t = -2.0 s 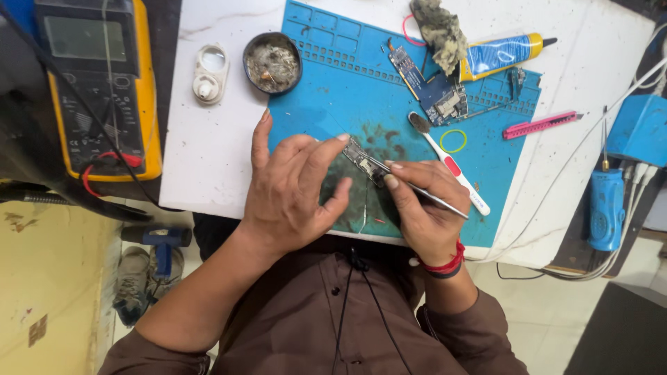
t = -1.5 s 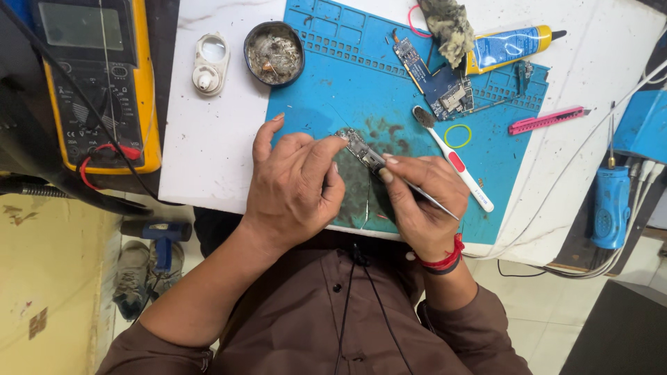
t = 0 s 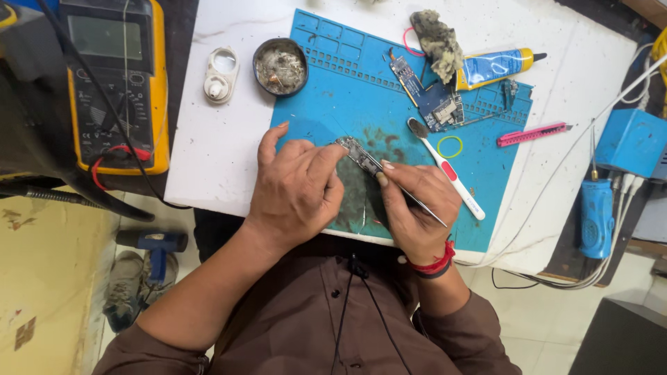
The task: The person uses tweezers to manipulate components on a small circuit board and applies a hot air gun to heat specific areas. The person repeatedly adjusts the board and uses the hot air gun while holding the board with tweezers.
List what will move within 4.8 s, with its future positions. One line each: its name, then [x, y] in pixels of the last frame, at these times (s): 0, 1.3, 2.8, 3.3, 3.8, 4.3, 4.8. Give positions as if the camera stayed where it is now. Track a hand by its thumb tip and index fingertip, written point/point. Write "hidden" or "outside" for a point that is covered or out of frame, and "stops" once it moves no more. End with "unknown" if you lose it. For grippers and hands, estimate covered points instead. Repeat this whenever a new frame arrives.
metal tweezers: [404, 191] [404, 195] [407, 190] [409, 194] [437, 188] [410, 184] [407, 187]
small narrow circuit board: [363, 158] [361, 160] [362, 160] [364, 162] [374, 166] [363, 142] [361, 140]
left hand: [331, 171]/[341, 149] [331, 173]/[340, 151] [331, 172]/[342, 150] [335, 172]/[342, 152] [349, 164]/[360, 135] [357, 180]/[344, 140] [357, 178]/[345, 141]
right hand: [385, 178]/[390, 169] [385, 183]/[388, 174] [386, 177]/[391, 167] [393, 180]/[397, 172] [419, 173]/[426, 165] [387, 177]/[393, 162] [385, 176]/[390, 165]

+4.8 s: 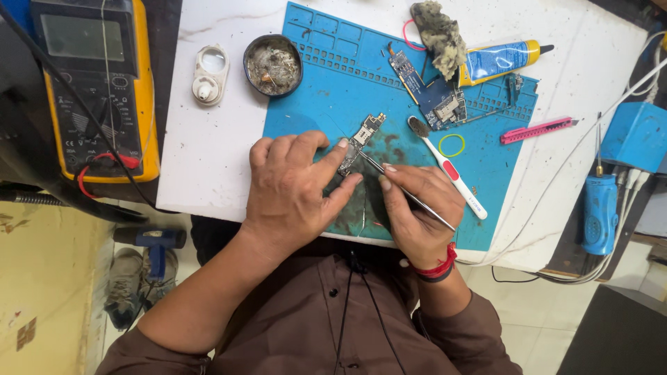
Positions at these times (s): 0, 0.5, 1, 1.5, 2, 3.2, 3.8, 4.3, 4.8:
metal tweezers: [406, 192] [404, 188] [407, 194] [406, 197] [424, 193] [446, 189] [410, 201] [412, 203] [424, 197]
left hand: [355, 182]/[342, 144] [356, 182]/[343, 143] [355, 183]/[342, 146] [354, 184]/[342, 145] [354, 187]/[356, 173] [353, 180]/[346, 170] [348, 180]/[345, 169] [350, 183]/[346, 176] [345, 152]/[354, 113]
right hand: [384, 180]/[389, 168] [385, 177]/[388, 166] [388, 180]/[391, 172] [383, 184]/[386, 174] [399, 190]/[399, 181] [415, 181]/[425, 160] [388, 196]/[392, 179] [388, 198]/[390, 185] [402, 183]/[408, 173]

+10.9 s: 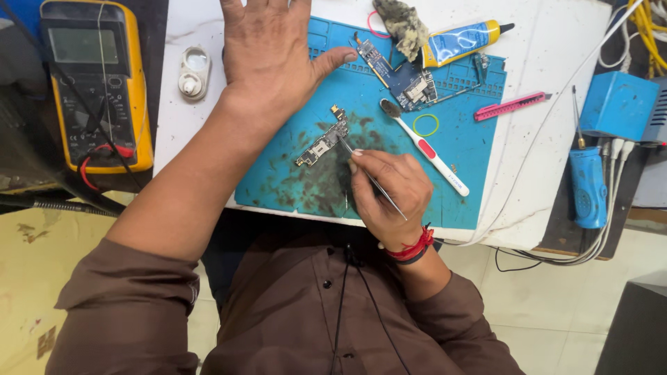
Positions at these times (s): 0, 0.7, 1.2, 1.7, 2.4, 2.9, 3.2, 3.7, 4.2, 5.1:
left hand: [344, 52]/outside [331, 41]/outside unknown

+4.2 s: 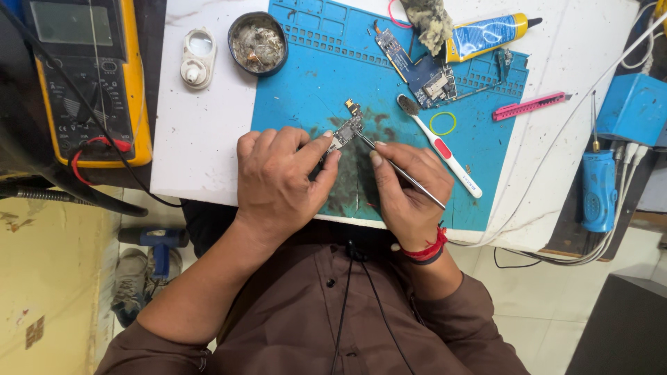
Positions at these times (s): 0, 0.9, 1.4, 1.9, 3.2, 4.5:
metal tweezers: [400, 171] [397, 177] [396, 175] [398, 174] [425, 177] [397, 186]
left hand: [335, 156]/[330, 136] [335, 155]/[329, 136] [335, 156]/[329, 137] [335, 156]/[331, 138] [335, 161]/[332, 152] [336, 166]/[331, 158]
right hand: [377, 157]/[382, 146] [374, 163]/[376, 153] [372, 161]/[376, 149] [372, 160]/[374, 147] [400, 169]/[405, 154] [373, 179]/[376, 169]

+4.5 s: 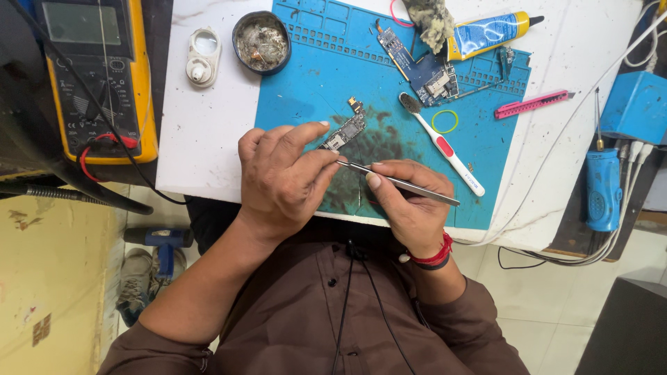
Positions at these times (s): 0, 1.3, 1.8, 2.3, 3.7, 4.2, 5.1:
metal tweezers: [398, 183] [389, 180] [390, 180] [386, 184] [411, 173] [427, 175] [418, 179]
left hand: [338, 163]/[332, 155] [339, 157]/[336, 146] [339, 156]/[334, 149] [339, 155]/[336, 148] [339, 161]/[334, 142] outside/[68, 108] outside
right hand: [374, 176]/[377, 166] [372, 165]/[375, 155] [372, 166]/[374, 157] [372, 169]/[371, 158] [385, 159]/[390, 149] [406, 159]/[413, 150] [395, 167]/[400, 156]

